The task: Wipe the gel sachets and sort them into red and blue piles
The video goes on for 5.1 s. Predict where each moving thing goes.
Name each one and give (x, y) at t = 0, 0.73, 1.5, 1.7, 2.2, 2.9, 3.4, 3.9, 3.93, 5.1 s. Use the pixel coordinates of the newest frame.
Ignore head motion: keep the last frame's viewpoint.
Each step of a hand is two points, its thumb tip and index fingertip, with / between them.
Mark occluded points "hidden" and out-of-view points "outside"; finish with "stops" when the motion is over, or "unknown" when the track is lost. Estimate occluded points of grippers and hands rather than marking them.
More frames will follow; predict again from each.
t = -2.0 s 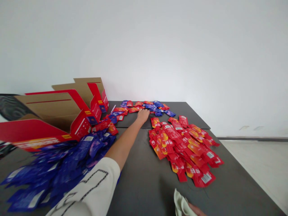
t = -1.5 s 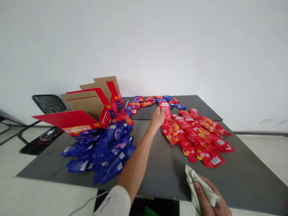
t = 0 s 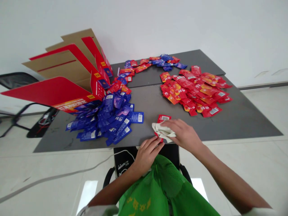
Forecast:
white cloth: (163, 131) (158, 130) (159, 127) (163, 112) (161, 121) (189, 128) (192, 128) (189, 123) (185, 123) (173, 112)
red gel sachet: (163, 124) (163, 123) (162, 126) (162, 127) (162, 130) (163, 124) (164, 123) (166, 127) stops
left hand: (159, 150)/(164, 144) (159, 148)/(164, 143) (159, 146)/(164, 143) (159, 146)/(164, 143) (159, 146)/(164, 142) (175, 136)/(166, 124) (158, 126)/(158, 114) (163, 150)/(166, 143) (162, 150)/(166, 143) (159, 146)/(165, 142)
right hand: (166, 133)/(162, 125) (163, 132)/(156, 125) (163, 132)/(157, 125) (164, 113)/(162, 107) (163, 126)/(159, 118) (187, 125)/(190, 120) (189, 124)/(191, 119) (185, 122)/(187, 114) (181, 124)/(182, 116) (173, 114)/(172, 106)

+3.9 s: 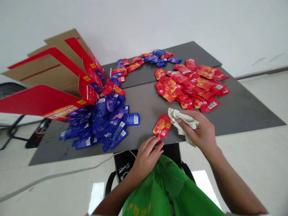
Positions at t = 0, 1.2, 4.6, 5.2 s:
white cloth: (182, 122) (169, 111) (194, 120) (192, 124)
red gel sachet: (162, 127) (162, 127) (80, 112) (157, 84)
left hand: (161, 151)/(164, 144) (158, 147)/(163, 143) (78, 111)/(84, 116) (155, 82)/(158, 89)
right hand: (178, 123)/(178, 114) (169, 113)/(167, 105) (190, 121)/(191, 115) (190, 119)/(190, 115)

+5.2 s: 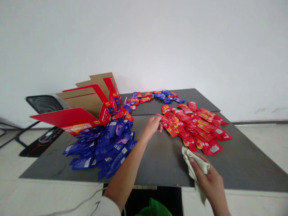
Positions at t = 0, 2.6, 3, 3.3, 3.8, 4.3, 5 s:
white cloth: (194, 166) hidden (192, 161) (196, 167) (195, 165) (193, 165) (163, 151)
red gel sachet: (162, 119) (158, 114) stops
red gel sachet: (145, 100) (144, 99) (162, 98) (177, 142) (160, 165) stops
left hand: (161, 117)/(162, 123) (151, 100)/(149, 98) (160, 97)/(161, 100) (172, 132)/(170, 140) (158, 157)/(158, 161) (164, 197)/(166, 183) (158, 190)/(164, 183)

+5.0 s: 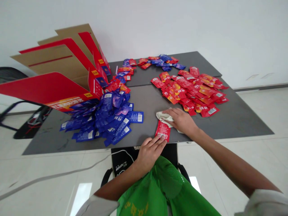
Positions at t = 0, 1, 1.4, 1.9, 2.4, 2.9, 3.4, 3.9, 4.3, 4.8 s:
white cloth: (165, 118) (159, 135) (166, 110) (164, 118) (195, 126) (198, 129) (197, 129) (164, 130) (165, 107) (162, 114)
red gel sachet: (163, 130) (164, 124) (163, 130) (163, 130) (166, 128) (163, 124) (165, 124) (164, 120) (164, 124) (164, 126)
left hand: (162, 147)/(166, 142) (162, 147)/(165, 145) (161, 146)/(166, 143) (161, 146)/(166, 144) (173, 120)/(163, 113) (172, 117)/(171, 110) (169, 149)/(170, 141) (166, 148)/(169, 145) (166, 146)/(167, 148) (165, 146)/(166, 150)
right hand: (166, 119)/(164, 112) (164, 137)/(158, 130) (167, 114)/(164, 106) (164, 120)/(162, 113) (192, 123)/(194, 116) (197, 124)/(197, 120) (195, 124)/(195, 120) (167, 132)/(162, 125) (166, 110)/(163, 102) (163, 116)/(160, 110)

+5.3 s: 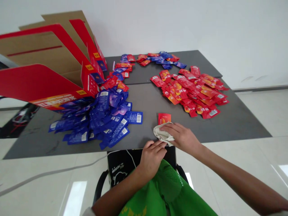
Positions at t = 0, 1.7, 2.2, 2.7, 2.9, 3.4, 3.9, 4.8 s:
white cloth: (163, 134) (197, 129) (196, 128) (195, 126) (196, 129) (195, 131) (195, 131) (197, 141)
red gel sachet: (165, 121) (154, 122) (69, 111) (76, 104) (109, 104) (165, 89) (193, 94) (221, 122)
left hand: (165, 149)/(166, 152) (152, 123)/(152, 134) (69, 109)/(80, 121) (72, 103)/(80, 114) (104, 104)/(106, 118) (167, 86)/(166, 95) (196, 88)/(191, 98) (220, 117)/(207, 120)
right hand: (166, 136)/(161, 128) (195, 127)/(195, 120) unknown

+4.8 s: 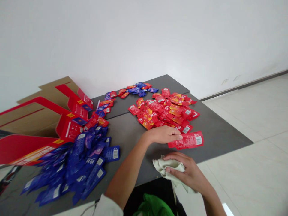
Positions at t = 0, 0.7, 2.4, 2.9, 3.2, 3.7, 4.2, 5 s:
white cloth: (169, 170) (172, 174) hidden hidden hidden (173, 157) (172, 157) (136, 162)
red gel sachet: (189, 140) (195, 134) hidden (196, 135) stops
red gel sachet: (124, 95) (124, 95) hidden (120, 95) (124, 93) (145, 146) (138, 156) (138, 148)
left hand: (183, 137)/(174, 142) (191, 134)/(188, 129) unknown

